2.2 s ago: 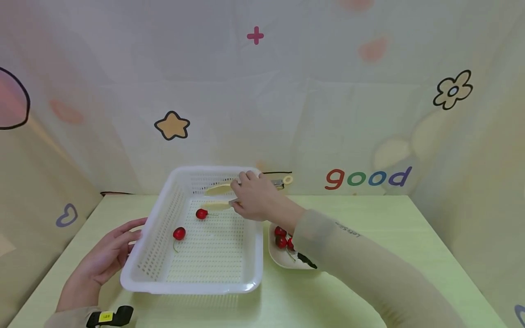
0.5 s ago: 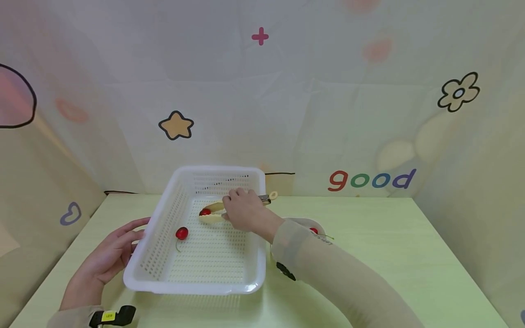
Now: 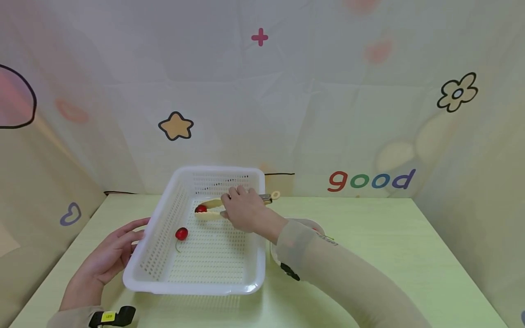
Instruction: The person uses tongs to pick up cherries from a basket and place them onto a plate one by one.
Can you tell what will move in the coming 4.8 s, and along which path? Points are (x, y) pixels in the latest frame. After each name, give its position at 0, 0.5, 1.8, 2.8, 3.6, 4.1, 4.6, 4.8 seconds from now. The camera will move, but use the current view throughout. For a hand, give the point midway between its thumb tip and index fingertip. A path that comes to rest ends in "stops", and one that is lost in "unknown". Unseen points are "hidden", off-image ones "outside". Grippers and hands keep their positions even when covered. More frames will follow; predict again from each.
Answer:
yellow-tipped metal tongs: (231, 206) (233, 206) (272, 205) (324, 225) (331, 249) stops
red cherry: (201, 210) (201, 210) (229, 200) (282, 211) (288, 239) (288, 244) (288, 256) (288, 256)
right hand: (231, 205) (233, 205) (269, 205) (317, 219) (322, 242) stops

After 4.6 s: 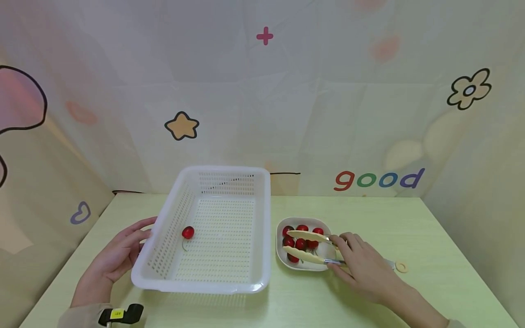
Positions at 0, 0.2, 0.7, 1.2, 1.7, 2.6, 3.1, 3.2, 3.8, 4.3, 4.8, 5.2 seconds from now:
yellow-tipped metal tongs: (336, 252) (335, 252) (331, 247) (327, 237) (327, 228) (300, 218) (290, 215) (288, 214) (266, 212) (246, 214) (232, 222) (228, 225)
right hand: (325, 245) (325, 244) (322, 239) (318, 231) (319, 222) (293, 214) (285, 213) (283, 212) (262, 210) (244, 215) (232, 221) (228, 222)

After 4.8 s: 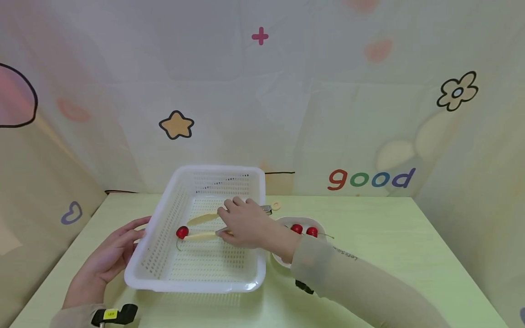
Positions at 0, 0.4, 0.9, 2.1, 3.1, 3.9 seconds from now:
yellow-tipped metal tongs: (227, 221) (223, 225) (218, 227) (218, 226) (226, 219) (243, 204)
red cherry: (182, 232) (182, 232) (180, 234) (184, 233) (187, 223) (201, 205)
right hand: (227, 221) (223, 222) (220, 225) (218, 224) (227, 218) (244, 205)

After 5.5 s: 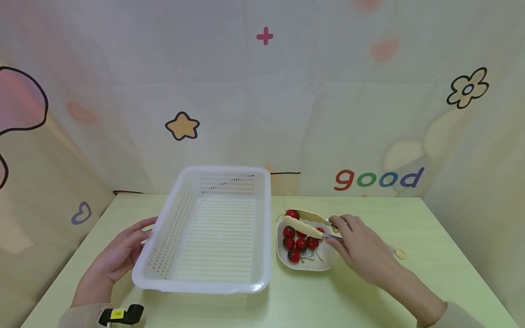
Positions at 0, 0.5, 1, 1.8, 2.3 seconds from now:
yellow-tipped metal tongs: (336, 231) (353, 252) (355, 259) (358, 248) (361, 240)
red cherry: (292, 216) (308, 237) (308, 255) (310, 262) (310, 262)
right hand: (326, 226) (341, 244) (343, 251) (347, 241) (352, 235)

